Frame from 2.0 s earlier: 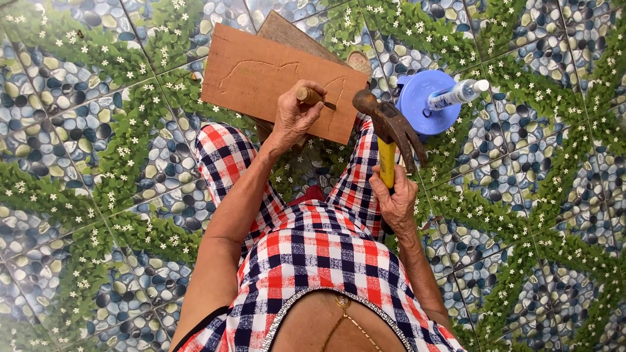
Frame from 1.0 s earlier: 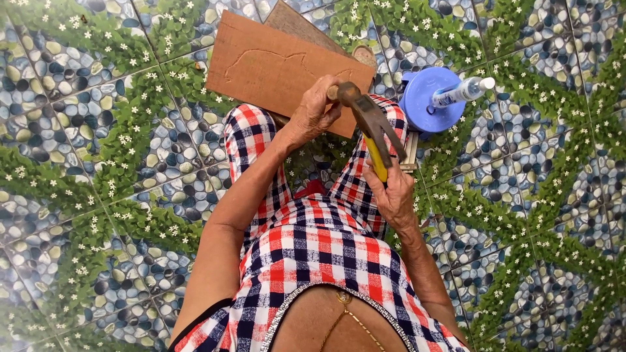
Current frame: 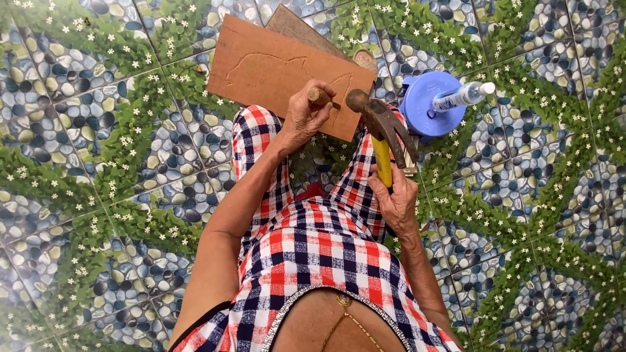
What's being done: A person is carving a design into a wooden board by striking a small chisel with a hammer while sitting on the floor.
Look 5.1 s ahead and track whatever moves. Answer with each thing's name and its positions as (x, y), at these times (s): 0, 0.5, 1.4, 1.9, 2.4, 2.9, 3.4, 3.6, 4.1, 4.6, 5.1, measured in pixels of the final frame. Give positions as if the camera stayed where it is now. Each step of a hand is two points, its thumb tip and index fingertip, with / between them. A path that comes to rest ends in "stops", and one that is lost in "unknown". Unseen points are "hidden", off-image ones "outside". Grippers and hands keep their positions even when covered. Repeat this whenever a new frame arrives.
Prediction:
claw hammer with yellow and black handle: (381, 154) (374, 159) (379, 112) (365, 92) (355, 92) (360, 83) (365, 135) (360, 132) stops
small chisel with wooden handle: (322, 98) (333, 102) (213, 56) (201, 77) (180, 123) (257, 101) (290, 91) (295, 99) (300, 102) (308, 99) (312, 100)
carved reddish wooden board: (291, 77) (291, 77) (296, 74) (284, 77) (265, 96) (262, 100) (261, 105) stops
left hand: (330, 97)/(332, 88) (343, 106)/(347, 98) (196, 42)/(199, 40) (183, 61)/(194, 69) (164, 110)/(174, 116) (272, 103)/(262, 86) (301, 90)/(292, 75) (307, 100)/(296, 84) (310, 101)/(299, 87) (320, 99)/(312, 85) (324, 100)/(320, 86)
right hand: (374, 178)/(375, 171) (369, 181)/(376, 168) (367, 114)/(372, 108) (354, 95)/(356, 93) (343, 96)/(345, 95) (346, 89)/(345, 83) (355, 143)/(355, 142) (350, 139)/(350, 139) (353, 139)/(352, 140) (351, 139)/(351, 141) (357, 148)/(357, 144)

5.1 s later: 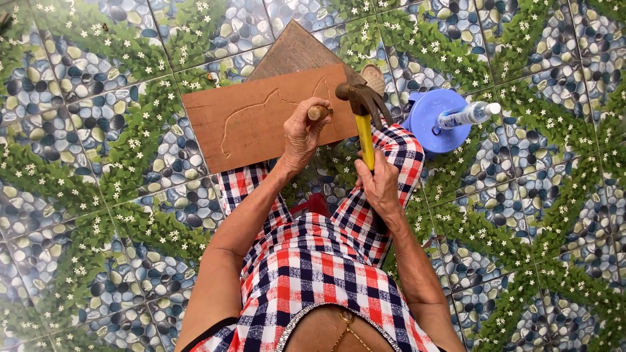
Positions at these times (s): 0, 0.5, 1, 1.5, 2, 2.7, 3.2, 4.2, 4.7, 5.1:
claw hammer with yellow and black handle: (367, 145) (368, 152) (364, 157) (364, 160) (367, 156) (384, 159) (373, 157) (370, 157) (387, 160) (382, 160)
small chisel with wooden handle: (318, 113) (319, 113) (321, 114) (324, 112) (327, 107) (320, 106) (330, 108) (334, 108) (323, 105) (326, 106)
left hand: (330, 114)/(326, 100) (332, 116)/(327, 103) (333, 115)/(328, 100) (334, 112)/(332, 100) (338, 110)/(334, 95) (333, 106)/(325, 94) (342, 112)/(337, 98) (344, 108)/(342, 95) (335, 107)/(329, 93) (337, 109)/(332, 96)
right hand: (360, 162)/(360, 157) (362, 174)/(364, 164) (364, 179)/(364, 171) (363, 180)/(367, 165) (366, 180)/(371, 166) (376, 179)/(377, 171) (369, 179)/(374, 167) (371, 179)/(375, 170) (377, 180)/(379, 171) (375, 183)/(377, 174)

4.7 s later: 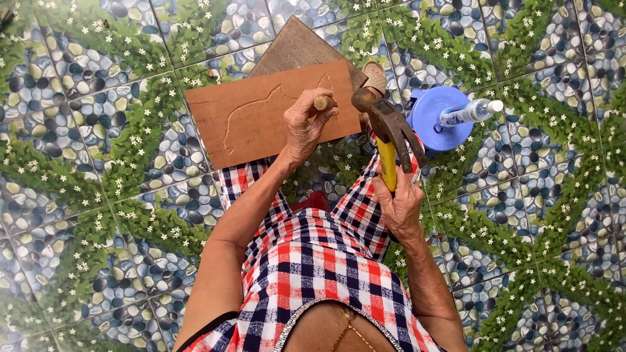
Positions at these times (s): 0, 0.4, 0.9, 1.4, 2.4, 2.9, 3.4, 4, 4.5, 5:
claw hammer with yellow and black handle: (387, 158) (382, 158) (367, 155) (372, 159) (406, 168) (413, 168) (375, 141) (356, 131) (394, 127) (414, 121)
small chisel with wooden handle: (324, 103) (326, 104) (329, 106) (333, 106) (302, 133) (322, 90) (237, 105) (161, 113) (127, 59) (91, 38)
carved reddish wooden board: (272, 113) (272, 113) (272, 113) (272, 113) (272, 113) (272, 113) (272, 113) (248, 116) (249, 64) (244, 41)
left hand: (336, 104)/(330, 91) (338, 107)/(332, 94) (341, 110)/(338, 98) (342, 108)/(341, 95) (323, 132)/(328, 116) (332, 97)/(324, 82) (231, 97)/(226, 93) (171, 114)/(162, 117) (143, 52)/(135, 57) (109, 33)/(105, 41)
right hand: (377, 178)/(380, 169) (375, 181)/(377, 172) (369, 178)/(374, 167) (371, 187)/(377, 178) (389, 181)/(390, 177) (395, 179)/(395, 174) (354, 146)/(360, 141) (336, 135)/(344, 130) (355, 130)/(372, 128) (371, 126)/(394, 122)

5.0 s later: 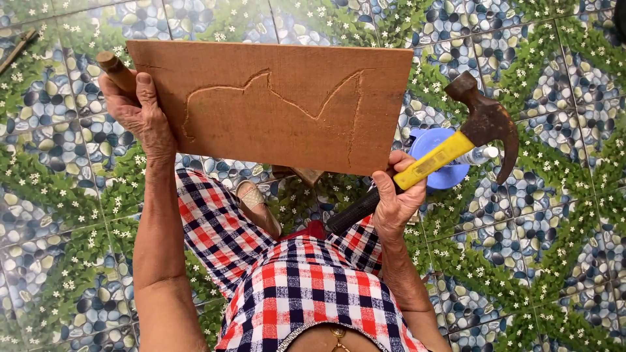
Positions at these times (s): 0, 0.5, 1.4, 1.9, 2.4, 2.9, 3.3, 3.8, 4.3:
claw hammer with yellow and black handle: (419, 170) (379, 149) (410, 181) (418, 179) (411, 181) (407, 179) (393, 177) (375, 175) (378, 174)
small chisel with wooden handle: (124, 78) (195, 102) (316, 129) (318, 113) (323, 123) (327, 126) (344, 132) (345, 129) (340, 123)
carved reddish wooden board: (274, 106) (284, 117) stops
left hand: (141, 74)/(136, 81) (206, 96)/(196, 102) (328, 138)/(326, 127) (325, 114)/(321, 106) (332, 125)/(333, 117) (335, 129)/(339, 120) (349, 135)/(355, 125) (350, 134)/(351, 131) (345, 129)/(348, 124)
right hand: (377, 172)/(400, 169) (357, 151)/(368, 149) (391, 183)/(391, 186) (399, 184)/(402, 185) (392, 186)/(397, 186) (386, 185)/(391, 187) (374, 192)/(380, 188) (368, 196)/(375, 192) (370, 191)/(377, 187)

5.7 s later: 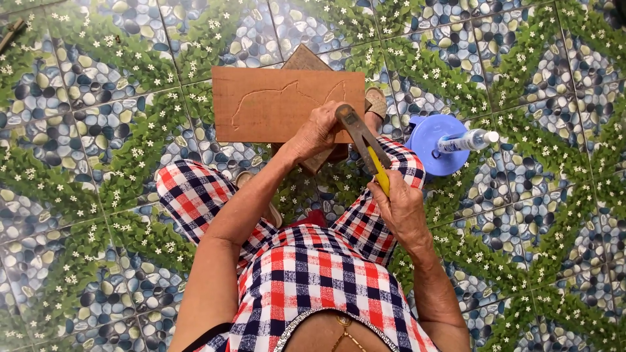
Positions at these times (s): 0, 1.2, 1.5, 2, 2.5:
claw hammer with yellow and black handle: (375, 163) (381, 162) (398, 165) (415, 169) (414, 172)
small chisel with wooden handle: hidden hidden (342, 110) (327, 110) (306, 109)
left hand: (347, 119)/(346, 125) (356, 120)/(353, 120) (353, 122)/(353, 112) (342, 111)/(341, 110) (317, 109)/(313, 99)
right hand: (372, 186)/(380, 181) (376, 184)/(384, 184) (386, 186)/(391, 186) (394, 186)/(398, 186) (393, 189)/(396, 191)

